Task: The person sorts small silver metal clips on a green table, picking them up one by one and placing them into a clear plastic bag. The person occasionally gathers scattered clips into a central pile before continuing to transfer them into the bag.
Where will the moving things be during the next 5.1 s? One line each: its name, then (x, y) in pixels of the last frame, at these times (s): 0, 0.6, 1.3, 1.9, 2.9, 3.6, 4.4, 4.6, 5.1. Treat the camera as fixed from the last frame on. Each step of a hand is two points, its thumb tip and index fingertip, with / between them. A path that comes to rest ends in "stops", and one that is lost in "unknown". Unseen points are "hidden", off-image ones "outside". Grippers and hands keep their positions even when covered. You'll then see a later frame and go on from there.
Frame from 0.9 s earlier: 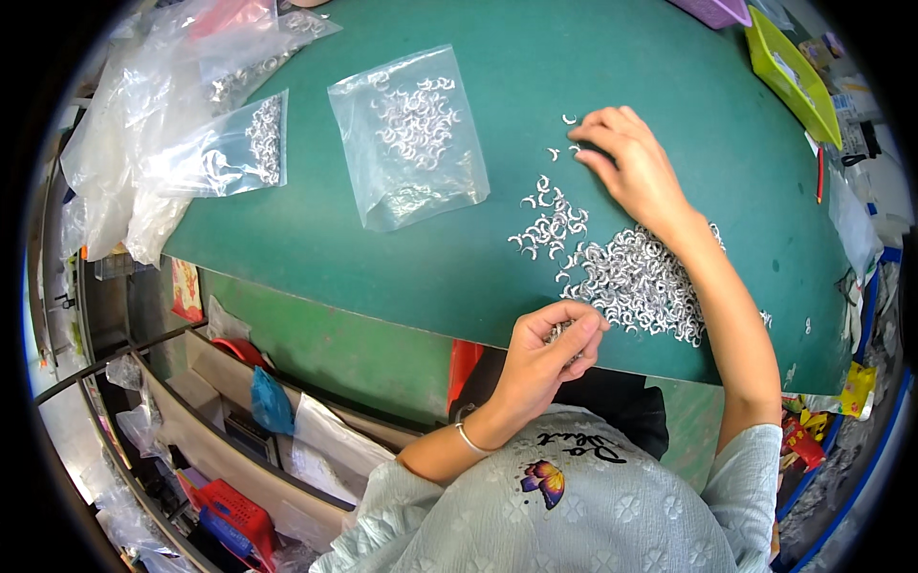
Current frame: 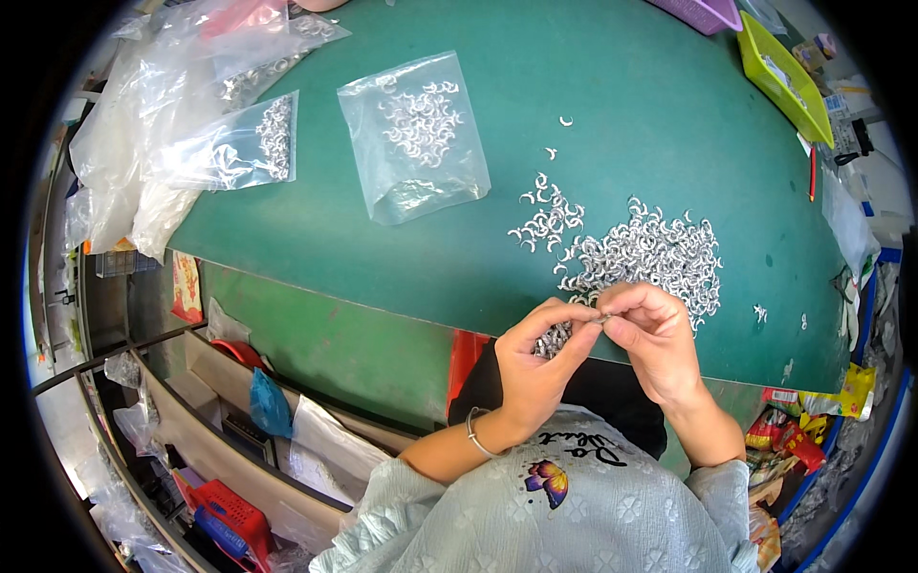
handful of silver clips: (552, 340) (568, 334) (554, 320) (556, 332) (561, 322) (557, 329) (565, 345) (565, 343) (562, 325)
single silver clip: (565, 122) (565, 122) (572, 121) (595, 307) hidden hidden hidden hidden hidden
single silver clip: (551, 153) (551, 153) (551, 153) (551, 153) (551, 156) (606, 306) (620, 328) (620, 326) (600, 315)
left hand: (590, 327)/(590, 315) (581, 325)/(583, 333) (584, 315)/(597, 305) (592, 318)/(590, 307) (582, 313)/(594, 317) (596, 320)/(596, 300) (607, 336)/(610, 320) (605, 333)/(610, 317) (590, 320)/(592, 322)
right hand: (608, 324)/(606, 309) (587, 134)/(586, 119) (578, 130)/(576, 120) (601, 311)/(598, 291) (563, 165)/(559, 152) (619, 312)/(613, 300) (623, 329)/(629, 319) (623, 328)/(628, 318) (603, 327)/(604, 316)

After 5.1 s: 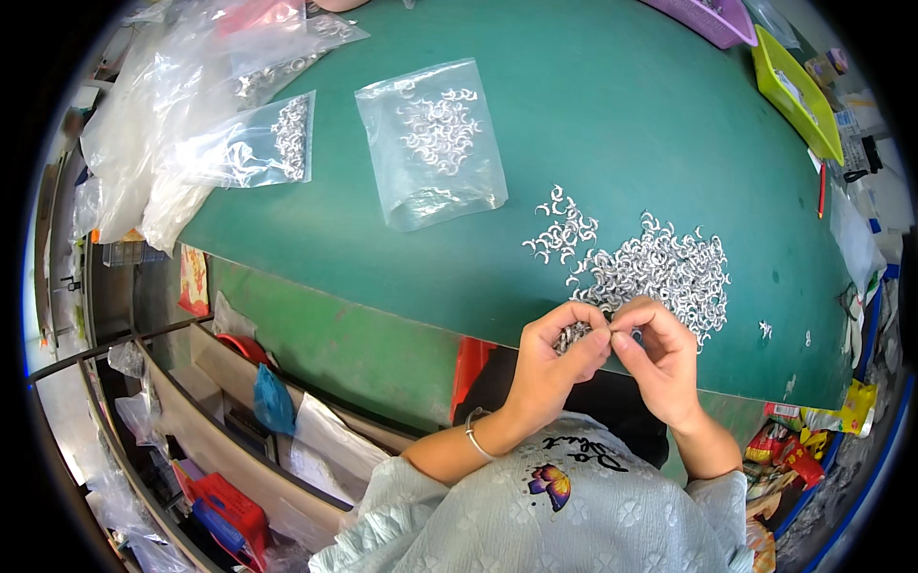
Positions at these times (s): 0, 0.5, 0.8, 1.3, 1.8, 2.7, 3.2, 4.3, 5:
handful of silver clips: (572, 337) (439, 234) (417, 137) hidden hidden hidden hidden hidden hidden
large pile of silver clips: (656, 281) (656, 281) (656, 281) (656, 281) (661, 279) (689, 247) (627, 192) (610, 211) (610, 211)
small cluster of silver clips: (561, 228) (561, 228) (561, 228) (561, 228) (561, 228) (609, 189) hidden hidden hidden
left hand: (600, 333)/(602, 334) (423, 200)/(431, 193) (381, 125)/(394, 107) (412, 144)/(405, 124) (417, 160)/(392, 143) (638, 267)/(647, 202) (613, 286)/(630, 231) (436, 431)/(433, 423) (450, 409)/(449, 403)
right hand: (612, 339)/(614, 329) (595, 347)/(593, 340) (582, 353)/(579, 345) (614, 344)/(614, 333) (575, 380)/(572, 325) (721, 305)/(763, 270) (635, 232)/(666, 194) (597, 412)/(591, 411) (616, 371)/(610, 374)

